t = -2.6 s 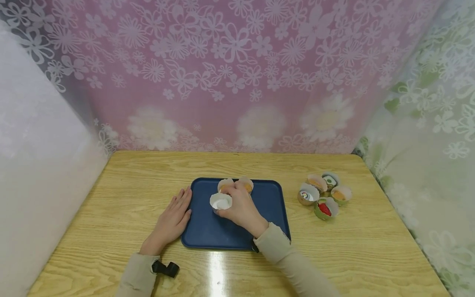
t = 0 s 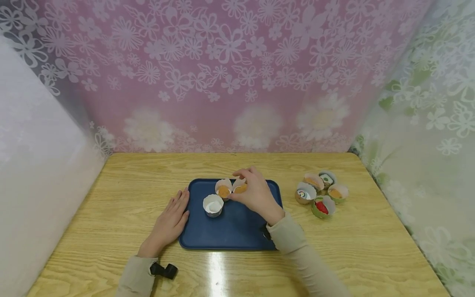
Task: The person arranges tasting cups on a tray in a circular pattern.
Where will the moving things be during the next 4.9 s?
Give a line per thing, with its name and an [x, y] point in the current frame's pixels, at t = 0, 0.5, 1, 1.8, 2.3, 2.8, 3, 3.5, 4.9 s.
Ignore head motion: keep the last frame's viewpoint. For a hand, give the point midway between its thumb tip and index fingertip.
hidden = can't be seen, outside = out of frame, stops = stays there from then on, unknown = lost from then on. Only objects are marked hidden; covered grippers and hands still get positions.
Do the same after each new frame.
right hand: [235, 185] [262, 176] [305, 172] [335, 198] [329, 205] [326, 204] [327, 204] [327, 205] [315, 203]

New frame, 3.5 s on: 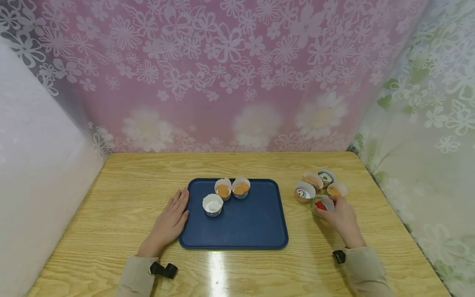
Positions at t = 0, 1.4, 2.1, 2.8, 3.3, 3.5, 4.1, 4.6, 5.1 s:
green paper cup with strawberry: [322, 205] [314, 205] [280, 202] [242, 211] [224, 220] [221, 222] stops
right hand: [327, 203] [315, 202] [282, 200] [244, 208] [227, 219] [225, 222] [223, 223] [222, 222] [227, 221]

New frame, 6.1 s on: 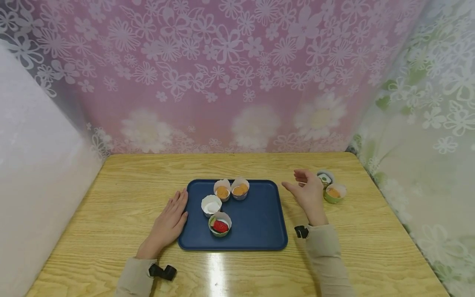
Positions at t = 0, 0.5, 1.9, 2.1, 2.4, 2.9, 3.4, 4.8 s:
paper cup with small sushi roll: [303, 193] [303, 194] [296, 193] [296, 192] [294, 190] [278, 192] [256, 202] [239, 225]
right hand: [293, 177] [311, 187] [300, 190] [300, 188] [297, 187] [281, 188] [258, 200] [242, 228]

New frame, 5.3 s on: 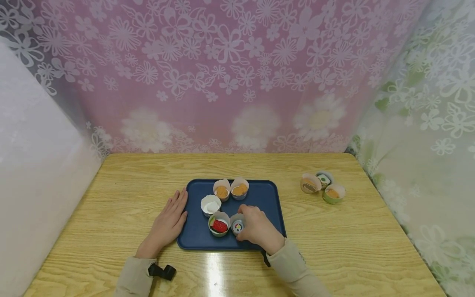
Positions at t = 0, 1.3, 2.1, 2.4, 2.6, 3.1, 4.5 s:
right hand: [242, 226] [237, 228] [275, 185] [295, 176] [311, 172] [343, 180] [341, 189]

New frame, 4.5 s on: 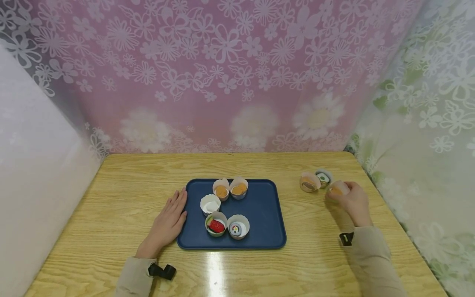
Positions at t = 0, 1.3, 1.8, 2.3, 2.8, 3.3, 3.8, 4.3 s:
green paper cup with orange snack: [337, 192] [294, 187] [268, 200] [259, 215] [258, 220] stops
right hand: [340, 188] [294, 184] [269, 198] [260, 215] [258, 219] [258, 220] [258, 220] [265, 212]

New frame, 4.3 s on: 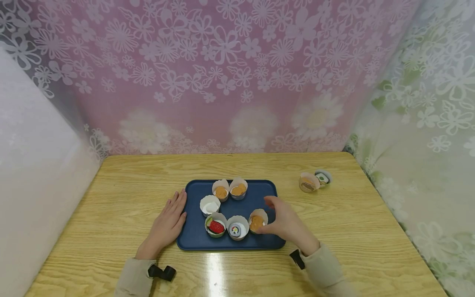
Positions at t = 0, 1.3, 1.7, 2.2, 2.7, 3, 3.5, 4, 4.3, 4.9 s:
paper cup with green-centered sushi roll: [322, 178] [322, 178] [322, 178] [323, 177] [323, 178] [324, 178] [327, 174] [323, 167] [312, 167] [281, 182]
right hand: [265, 212] [313, 169] [324, 168] [325, 175] [325, 176] [326, 176] [329, 171] [324, 165] [313, 165] [282, 182]

